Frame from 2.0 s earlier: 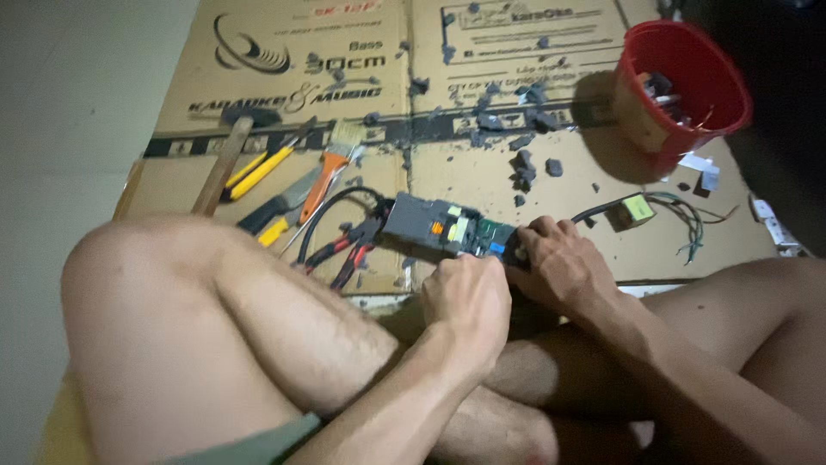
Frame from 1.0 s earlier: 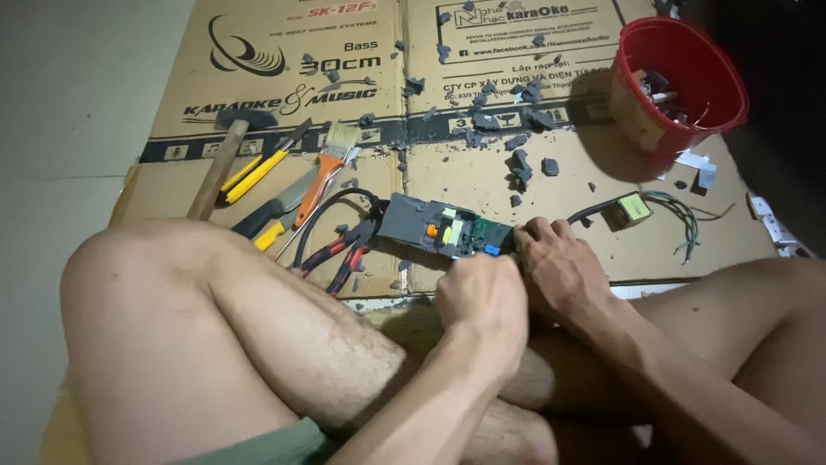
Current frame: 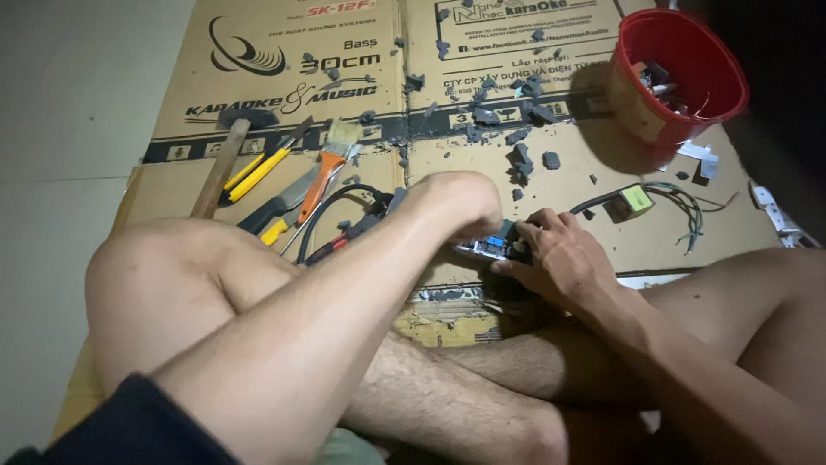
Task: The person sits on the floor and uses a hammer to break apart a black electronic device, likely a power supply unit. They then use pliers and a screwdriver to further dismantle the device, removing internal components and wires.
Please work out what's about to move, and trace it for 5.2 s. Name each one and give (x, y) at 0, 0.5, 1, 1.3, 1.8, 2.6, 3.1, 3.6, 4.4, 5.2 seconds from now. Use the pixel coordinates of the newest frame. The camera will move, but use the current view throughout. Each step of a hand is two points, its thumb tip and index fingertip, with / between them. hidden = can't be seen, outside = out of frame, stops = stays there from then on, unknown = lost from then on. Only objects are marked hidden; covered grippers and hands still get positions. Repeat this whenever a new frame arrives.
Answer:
opened black power supply unit: (472, 238) (459, 228) (457, 226) (460, 228) (459, 232) (463, 227) (460, 225) (458, 225) (459, 230) (464, 231)
left hand: (483, 224)/(467, 226) (542, 226)/(522, 212) (469, 276)/(470, 286) (477, 256)/(481, 284) (473, 275)/(486, 281) (493, 269)/(500, 276) (483, 259)/(483, 269) (458, 265)/(454, 256) (459, 270)/(461, 266) (466, 266)/(461, 263)
right hand: (497, 267)/(519, 230) (515, 275)/(529, 262) (522, 260)/(514, 241) (503, 267)/(517, 231) (495, 268)/(515, 229) (520, 266)/(514, 244) (519, 265)/(518, 236) (492, 232)/(511, 202) (518, 206)/(544, 193) (506, 270)/(523, 223)

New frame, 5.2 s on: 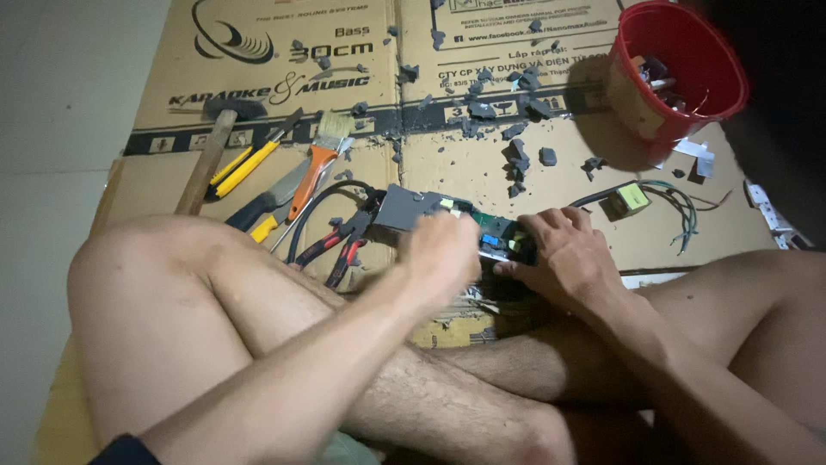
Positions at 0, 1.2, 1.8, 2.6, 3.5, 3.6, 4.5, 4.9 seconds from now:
left hand: (464, 264)/(458, 261) (476, 233)/(465, 234) (480, 280)/(482, 285) (459, 242)/(458, 252) (473, 238)/(463, 248) (486, 238)/(478, 248) (469, 274)/(469, 294) (461, 257)/(469, 280)
right hand: (504, 268)/(522, 220) (494, 270)/(534, 220) (509, 275)/(536, 232) (500, 277)/(535, 222) (506, 284)/(533, 233) (511, 280)/(536, 231) (513, 279)/(536, 227) (500, 273)/(531, 207)

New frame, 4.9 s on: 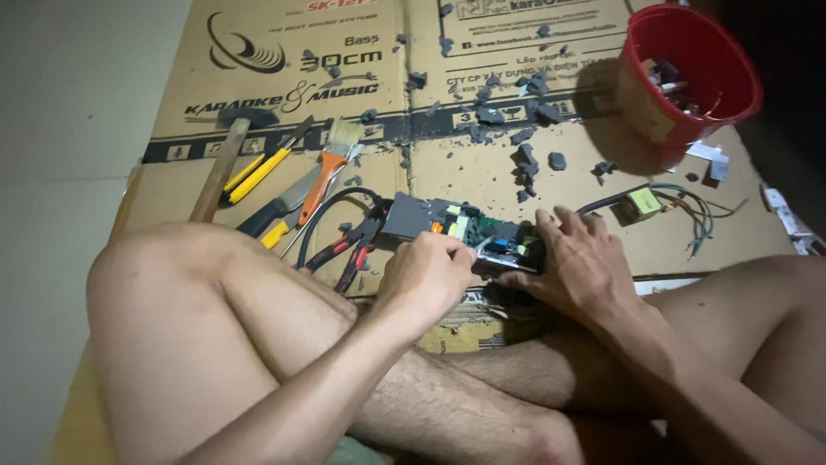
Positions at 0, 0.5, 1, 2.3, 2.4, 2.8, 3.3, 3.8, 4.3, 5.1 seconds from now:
yellow-handled screwdriver: (471, 252) (459, 276) hidden (472, 266) (471, 268) (470, 270) (470, 270) (470, 272) (472, 243) hidden
left hand: (468, 261)/(477, 283) (466, 266)/(471, 276) (473, 272)/(474, 269) (470, 288)/(470, 299) (471, 287)/(472, 299) (470, 288)/(474, 296) (469, 281)/(474, 288) (466, 278)/(474, 285) (469, 258)/(470, 258) (498, 265)/(499, 269)
right hand: (508, 277)/(539, 210) (533, 241)/(527, 232) (521, 238)/(536, 210) (505, 267)/(512, 236) (503, 269)/(509, 240) (506, 269)/(507, 242) (508, 232)/(507, 238) (507, 229)/(507, 229) (513, 256)/(545, 219) (523, 281)/(535, 229)

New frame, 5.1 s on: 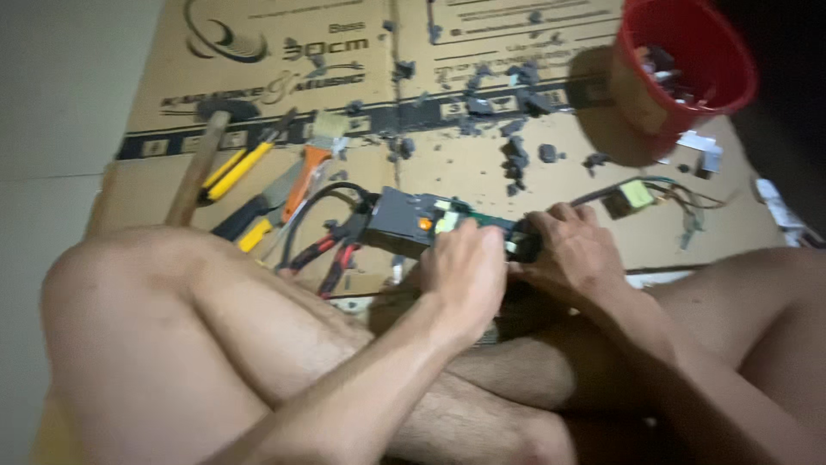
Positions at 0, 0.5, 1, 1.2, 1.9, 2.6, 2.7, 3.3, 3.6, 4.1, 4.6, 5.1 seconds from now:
opened black power supply unit: (457, 229) (459, 227) (463, 227) (467, 223) (467, 218) (477, 188) (459, 175) (439, 142) (467, 228) (488, 266) (497, 275) (498, 277)
yellow-handled screwdriver: hidden hidden (375, 225) (372, 228) (371, 223) (413, 176) (404, 165) (390, 188) (383, 200) (371, 219) (348, 188) (348, 188)
orange-handled paintbrush: (312, 159) (312, 159) (312, 159) (312, 159) (312, 159) (312, 159) (312, 159) (312, 159) (312, 159) (312, 159) (331, 144) (497, 203)
left hand: (490, 261)/(491, 264) (480, 263)/(485, 257) (389, 230)/(387, 221) (391, 228)/(398, 223) (391, 223)/(396, 218) (422, 221)/(408, 187) (419, 206)/(406, 178) (408, 196)/(392, 177) (426, 249)/(428, 227) (387, 190)/(371, 226) (334, 185)/(325, 176) (473, 217)/(468, 217)
right hand: (517, 275)/(528, 222) (504, 270)/(530, 220) (502, 280)/(506, 214) (484, 258)/(484, 219) (480, 253)/(472, 223) (490, 184)/(484, 176) (484, 144)/(483, 109) (517, 234)/(517, 217) (604, 183)/(539, 213) (555, 209)/(551, 229) (560, 237)/(590, 231) (545, 264)/(555, 252)

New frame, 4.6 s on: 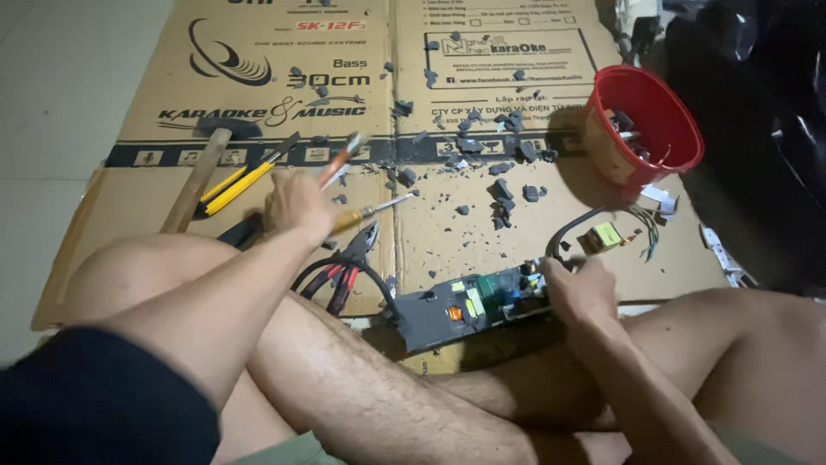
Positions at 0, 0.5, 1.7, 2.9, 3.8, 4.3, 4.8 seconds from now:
orange-handled paintbrush: (332, 167) (490, 234) (434, 147) (446, 240) (438, 179) (470, 215) (548, 181)
left hand: (331, 205)/(321, 196) (466, 245)/(460, 245) (420, 162)/(422, 168) (417, 228)/(418, 223) (416, 176)/(417, 186) (447, 217)/(448, 220) (528, 179)/(526, 194)
right hand: (538, 270)/(563, 266) (526, 293)/(534, 283) (517, 300)/(524, 285) (536, 288)/(534, 282) (534, 294)/(529, 283) (531, 295)/(532, 284) (529, 301)/(527, 289)

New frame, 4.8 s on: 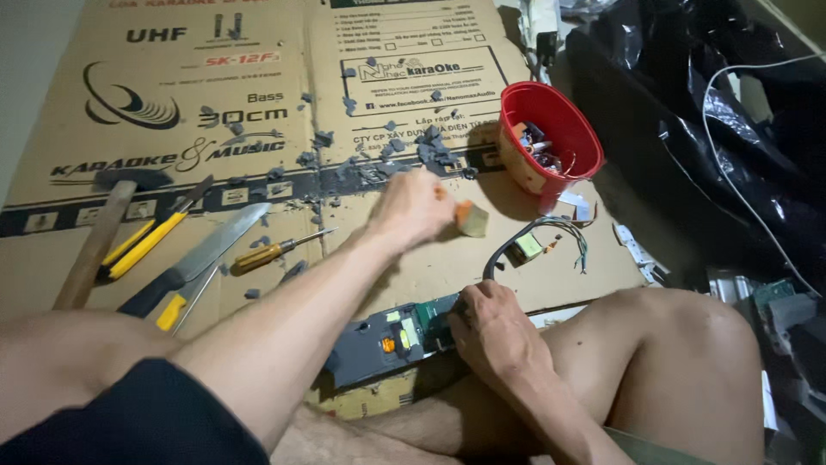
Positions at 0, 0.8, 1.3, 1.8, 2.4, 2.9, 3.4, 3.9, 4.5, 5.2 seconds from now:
opened black power supply unit: (416, 335) (414, 341) (412, 340) (411, 342) (413, 342) (416, 341) (417, 342) (417, 339) (417, 336) (410, 291)
yellow-handled screwdriver: (276, 249) (276, 249) (276, 249) (276, 249) (276, 249) (276, 249) (276, 249) (276, 249) (280, 255) (331, 285)
orange-handled paintbrush: (460, 211) (354, 166) (464, 173) (419, 150) (355, 239) (301, 207) (280, 200) (244, 188) (240, 213) (240, 213)
left hand: (444, 209)/(445, 223) (337, 166)/(348, 161) (452, 163)/(458, 171) (404, 150)/(415, 152) (334, 211)/(336, 216) (278, 189)/(283, 194) (255, 181)/(258, 182) (215, 183)/(220, 179) (278, 277)/(276, 265) (349, 340)/(323, 335)
right hand: (465, 326)/(463, 313) (447, 315)/(461, 308) (447, 320)/(461, 311) (444, 321)/(459, 312) (447, 320)/(460, 313) (450, 321)/(460, 314) (452, 323)/(462, 314) (454, 318)/(463, 314) (437, 352)/(439, 319) (441, 321)/(426, 295)

